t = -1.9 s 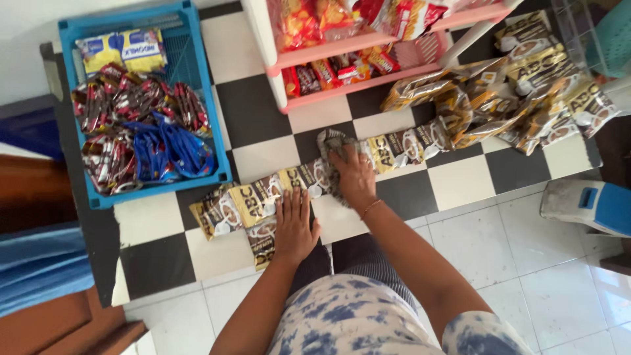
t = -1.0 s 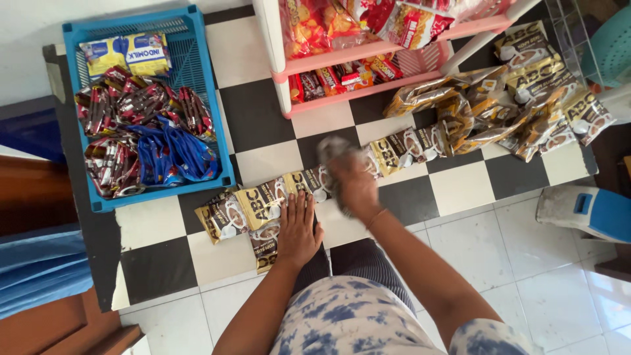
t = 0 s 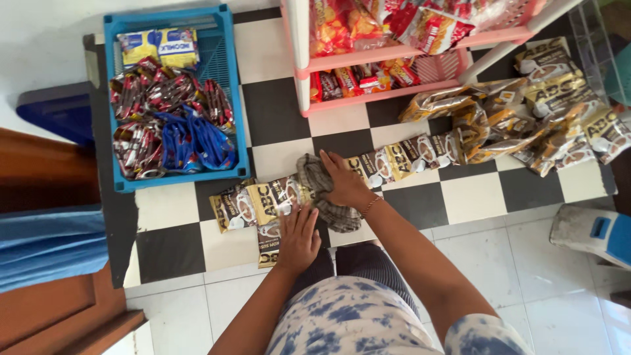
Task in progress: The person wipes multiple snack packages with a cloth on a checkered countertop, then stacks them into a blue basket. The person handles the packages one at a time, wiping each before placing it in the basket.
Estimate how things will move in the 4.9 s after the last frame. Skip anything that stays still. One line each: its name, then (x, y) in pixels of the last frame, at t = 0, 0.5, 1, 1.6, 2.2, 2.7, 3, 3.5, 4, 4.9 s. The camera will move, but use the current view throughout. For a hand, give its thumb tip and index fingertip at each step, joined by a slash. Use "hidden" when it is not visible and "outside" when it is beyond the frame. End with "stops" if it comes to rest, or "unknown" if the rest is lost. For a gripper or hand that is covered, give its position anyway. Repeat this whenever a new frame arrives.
gray plaid cloth: (323, 192) (399, 194) (418, 184) (310, 188) (314, 188) (311, 186) (336, 181) (275, 186) (233, 229) (294, 204)
ABC coffee sachet strip: (296, 192) (348, 185) (351, 182) (347, 176) (346, 177) (351, 181) (321, 192) (339, 182) (337, 185) (347, 185)
left hand: (315, 233)/(313, 210) (276, 229)/(249, 210) (257, 238)/(246, 224) (308, 213)/(297, 193) (306, 218)/(295, 196) (321, 227)/(309, 197) (303, 236)/(293, 209) (296, 245)/(278, 222) (299, 245)/(283, 226) (295, 244)/(273, 223)
right hand: (326, 197)/(324, 151) (400, 189)/(400, 167) (417, 175)/(429, 156) (312, 200)/(297, 178) (316, 201)/(302, 183) (332, 193)/(312, 183) (349, 193)/(330, 175) (288, 200)/(275, 185) (255, 228)/(233, 229) (312, 220)/(291, 207)

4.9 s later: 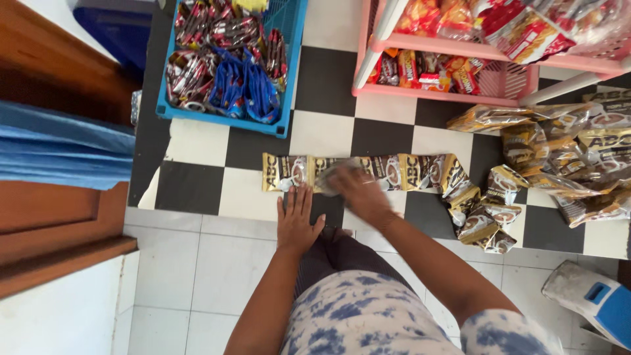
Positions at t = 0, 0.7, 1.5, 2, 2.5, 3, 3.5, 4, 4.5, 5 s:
gray plaid cloth: (335, 176) (448, 160) (454, 163) (483, 137) stops
ABC coffee sachet strip: (394, 173) (393, 173) (431, 169) (411, 170) (359, 195) (361, 181) (349, 173) (350, 186) (367, 174) (363, 148)
left hand: (323, 214)/(308, 188) (323, 214)/(310, 187) (356, 197)/(345, 167) (329, 197)/(316, 169) (308, 176)/(308, 156) (336, 164)/(341, 149) (323, 150)/(328, 138) (339, 159)/(357, 162) (353, 170)/(349, 135) (337, 141)/(329, 111)
right hand: (348, 196)/(331, 177) (408, 168)/(410, 144) (382, 187)/(373, 163) (354, 155)/(350, 136) (344, 171)/(344, 166) (367, 163)/(367, 155) (364, 189)/(373, 164) (376, 199)/(382, 193) (389, 158)/(406, 139) (353, 206)/(410, 151)

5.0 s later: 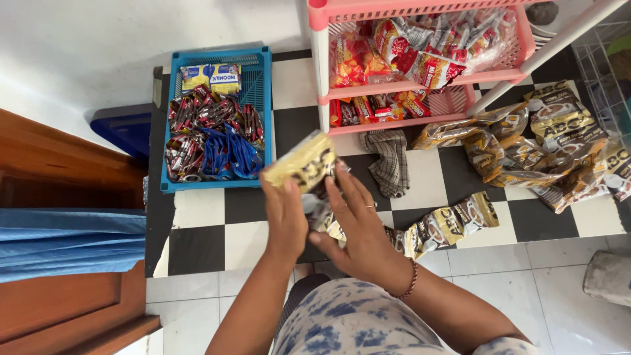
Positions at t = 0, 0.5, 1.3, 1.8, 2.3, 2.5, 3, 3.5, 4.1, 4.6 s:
ABC coffee sachet strip: (314, 182) (367, 167) (349, 178) (371, 183) (375, 220) (369, 220) (369, 201) (376, 185) (381, 202) (369, 203)
left hand: (291, 182)/(285, 161) (318, 223)/(325, 179) (329, 164)/(307, 120) (341, 201)/(361, 192) (322, 198)/(364, 204) (340, 204)/(365, 208) (356, 219)/(356, 190) (355, 213)/(354, 193) (339, 213)/(360, 207) (353, 214)/(360, 192)
right hand: (319, 232)/(344, 175) (387, 179)/(379, 146) (353, 186)/(361, 102) (386, 165)/(403, 125) (386, 210)/(390, 188) (387, 217)/(375, 197) (386, 197)/(406, 140) (395, 184)/(392, 156) (400, 193)/(411, 162) (410, 226)/(416, 162)

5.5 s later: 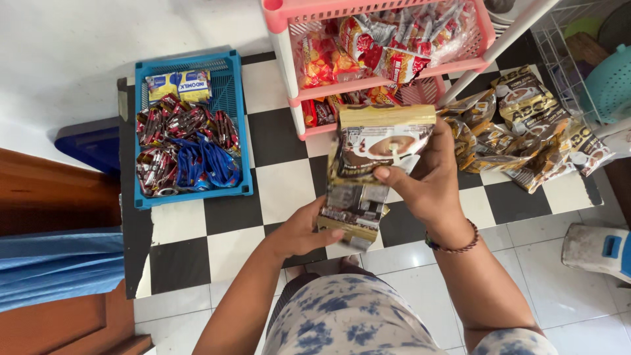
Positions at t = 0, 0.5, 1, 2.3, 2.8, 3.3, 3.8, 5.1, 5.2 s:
ABC coffee sachet strip: (370, 168) (338, 196) (349, 192) (341, 194) (362, 183) (353, 220) (354, 229) (209, 184) (191, 174)
left hand: (340, 234)/(347, 201) (304, 200)/(328, 180) (339, 240)/(319, 164) (304, 215)/(318, 178) (303, 212)/(323, 178) (293, 208)/(344, 209) (311, 233)/(314, 188) (175, 194)/(203, 177) (173, 181)/(201, 167)
right hand: (380, 173)/(412, 119) (384, 213)/(362, 198) (359, 234)/(384, 138) (373, 229)/(366, 202) (379, 228)/(380, 146) (376, 249)/(391, 187) (391, 265)/(390, 232) (219, 170)/(222, 138) (201, 173)/(208, 142)

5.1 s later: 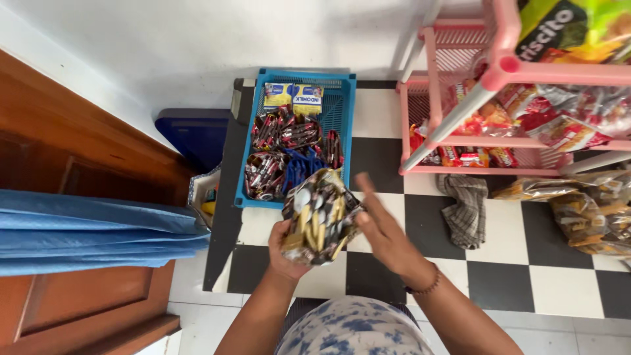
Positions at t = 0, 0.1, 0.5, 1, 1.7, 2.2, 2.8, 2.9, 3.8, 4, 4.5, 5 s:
ABC coffee sachet strip: (319, 217) (309, 206) (307, 197) (303, 154) (321, 91) (316, 93) (318, 110) (318, 109) (314, 106) (318, 105) (323, 103) (323, 105)
left hand: (286, 221)/(314, 208) (284, 207)/(309, 195) (298, 211)/(273, 159) (292, 158)/(270, 118) (303, 142)/(295, 120) (283, 105)/(277, 91) (295, 78)/(304, 93) (301, 80)/(305, 93) (293, 103)/(297, 89) (291, 115)/(304, 103) (296, 110)/(301, 90) (297, 106)/(300, 91)
right hand: (360, 216)/(359, 181) (335, 214)/(336, 179) (311, 199)/(319, 175) (304, 159)/(308, 137) (319, 98)/(304, 95) (316, 114)/(299, 111) (335, 96)/(352, 76) (331, 91)/(339, 81) (302, 108)/(303, 85) (302, 114)/(300, 107) (300, 113)/(306, 113) (298, 111)/(304, 103)

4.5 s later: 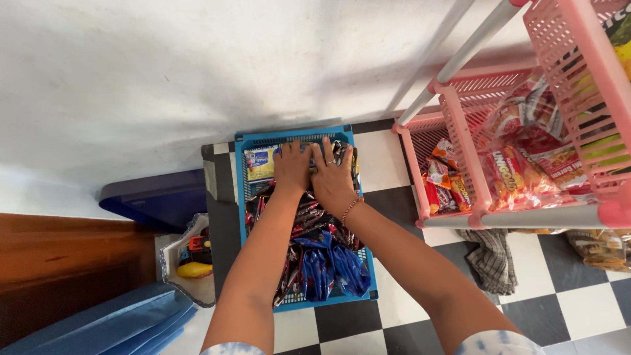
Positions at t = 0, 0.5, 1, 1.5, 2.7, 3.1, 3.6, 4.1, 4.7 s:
left hand: (306, 172)/(308, 149) (306, 166)/(307, 149) (314, 177)/(305, 169) (327, 206)/(314, 183) (445, 283)/(440, 255) (588, 329)/(590, 303) outside outside outside
right hand: (317, 184)/(323, 181) (313, 179)/(316, 166) (347, 160)/(363, 140) (328, 202)/(336, 172) (549, 304)/(552, 291) outside outside outside (625, 286)/outside

